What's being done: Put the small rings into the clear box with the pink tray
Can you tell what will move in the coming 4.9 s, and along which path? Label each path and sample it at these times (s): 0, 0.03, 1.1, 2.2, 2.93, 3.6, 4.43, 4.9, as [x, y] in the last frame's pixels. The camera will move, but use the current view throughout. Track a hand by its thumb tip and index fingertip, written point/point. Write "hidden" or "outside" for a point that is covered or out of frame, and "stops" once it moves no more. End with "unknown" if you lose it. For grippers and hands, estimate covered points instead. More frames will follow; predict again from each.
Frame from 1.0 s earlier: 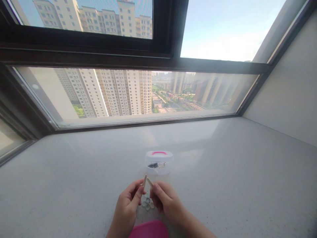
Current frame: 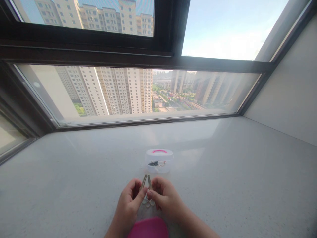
tan hair clip: [144, 181] [144, 182] [144, 180] [145, 181] [145, 183] [148, 178] [139, 177] [139, 176]
left hand: [148, 187]/[145, 194] [148, 187]/[145, 194] [148, 187]/[145, 188] [151, 188]/[148, 192] [153, 192]/[149, 191] [151, 189]/[149, 194] [143, 182]/[144, 186] [143, 181]/[144, 184]

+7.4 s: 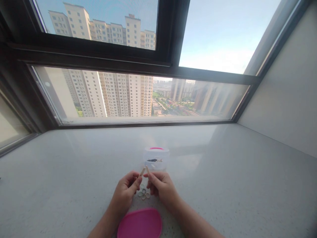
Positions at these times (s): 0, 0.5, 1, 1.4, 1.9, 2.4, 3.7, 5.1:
tan hair clip: [143, 172] [141, 172] [141, 173] [142, 174] [141, 174] [141, 177] [159, 164] hidden
tan hair clip: [148, 171] [146, 171] [143, 175] [143, 175] [145, 174] [143, 177] [161, 162] hidden
left hand: [144, 177]/[144, 181] [145, 178]/[145, 180] [144, 178]/[145, 181] [145, 179]/[147, 180] [144, 179]/[145, 185] [145, 180]/[143, 187] [134, 171]/[137, 171] [144, 183]/[146, 176]
right hand: [149, 173]/[143, 179] [146, 178]/[147, 179] [143, 179]/[144, 177] [140, 185]/[141, 179] [142, 180]/[139, 182] [142, 189]/[140, 196] [159, 162]/[159, 168] [161, 172]/[158, 155]

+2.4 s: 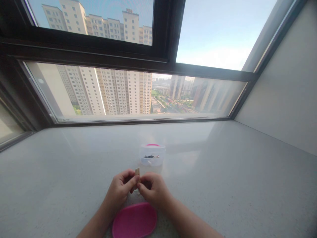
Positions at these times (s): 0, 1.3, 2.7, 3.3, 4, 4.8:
tan hair clip: [137, 173] [154, 160] hidden hidden hidden hidden
tan hair clip: [139, 173] [156, 159] hidden hidden hidden hidden
clear box with pink-handled lid: [153, 157] [153, 157] [154, 159] [159, 169] stops
left hand: [140, 176]/[139, 183] [130, 167]/[133, 168] [140, 180]/[143, 173] [141, 177]/[140, 168] [133, 172]/[135, 171] [134, 175]/[136, 173]
right hand: [137, 185]/[136, 191] [154, 158]/[155, 165] [157, 168]/[154, 152] [160, 175]/[162, 151] [148, 178]/[153, 162] [145, 233]/[126, 205]

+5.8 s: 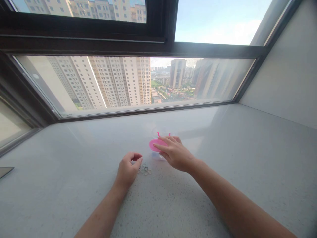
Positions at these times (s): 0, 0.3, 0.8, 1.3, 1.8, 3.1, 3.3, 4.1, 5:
pink oval tray: [160, 145] [161, 145] [161, 145] [161, 145] [159, 145] [155, 161] stops
clear box with pink-handled lid: [161, 155] [161, 155] [161, 155] [161, 155] [159, 154] [155, 170] stops
small pale ring: hidden hidden hidden hidden hidden hidden hidden [122, 178] [134, 178]
small dark ring: [146, 169] [146, 169] [146, 169] [146, 169] hidden [128, 162] [125, 163] [127, 165] hidden
left hand: [141, 158]/[142, 158] [139, 156]/[140, 155] [141, 156]/[141, 156] [139, 156]/[140, 153] [151, 171]/[155, 163] [131, 164]/[135, 161] [132, 164]/[133, 164] [120, 178]/[122, 180] [137, 181]/[136, 182]
right hand: [162, 152]/[153, 146] [161, 151]/[154, 145] [158, 156]/[154, 146] [163, 159]/[154, 143] [162, 157]/[153, 144] [159, 163]/[155, 157] [159, 160]/[156, 156] [162, 157]/[158, 156] [145, 197]/[150, 199]

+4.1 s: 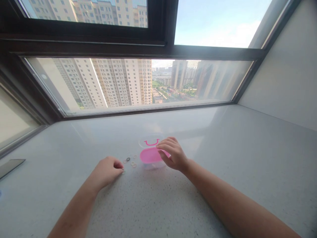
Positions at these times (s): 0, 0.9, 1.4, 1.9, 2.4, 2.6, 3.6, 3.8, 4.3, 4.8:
small pale ring: [124, 171] [134, 169] [141, 165] [143, 164] [139, 156] [139, 155] [133, 154] [134, 154] [132, 156] [132, 148]
small light ring: hidden hidden [144, 166] [146, 165] [166, 147] [166, 148] [171, 144] [173, 143] [173, 145] [168, 143]
left hand: [121, 171]/[124, 173] [137, 172]/[136, 173] [143, 167]/[142, 168] [145, 165]/[146, 164] [141, 155]/[140, 157] [139, 156]/[139, 154] [132, 155]/[129, 152] [135, 154]/[131, 152] [131, 156]/[129, 156] [134, 148]/[130, 146]
right hand: [160, 152]/[157, 151] [144, 185]/[149, 187] [145, 169]/[143, 169] [151, 169]/[150, 172] [167, 145]/[167, 149] [167, 146]/[167, 151] [171, 143]/[172, 146] [175, 142]/[175, 144] [174, 144]/[175, 147] [169, 142]/[172, 145]

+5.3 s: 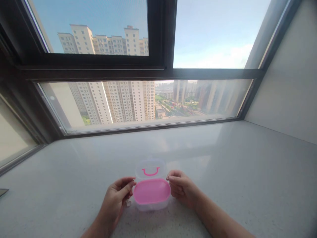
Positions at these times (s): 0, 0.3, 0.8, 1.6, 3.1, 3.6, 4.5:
left hand: [136, 182]/[135, 180] [136, 183]/[135, 180] [137, 184]/[135, 181] [135, 183]/[136, 183] [140, 185]/[139, 187] [139, 185]/[139, 188] [137, 184]/[136, 188]
right hand: [169, 178]/[171, 181] [170, 179]/[170, 182] [168, 181]/[169, 183] [167, 180]/[168, 181] [165, 183]/[169, 185] [166, 184]/[170, 186] [169, 185]/[173, 185]

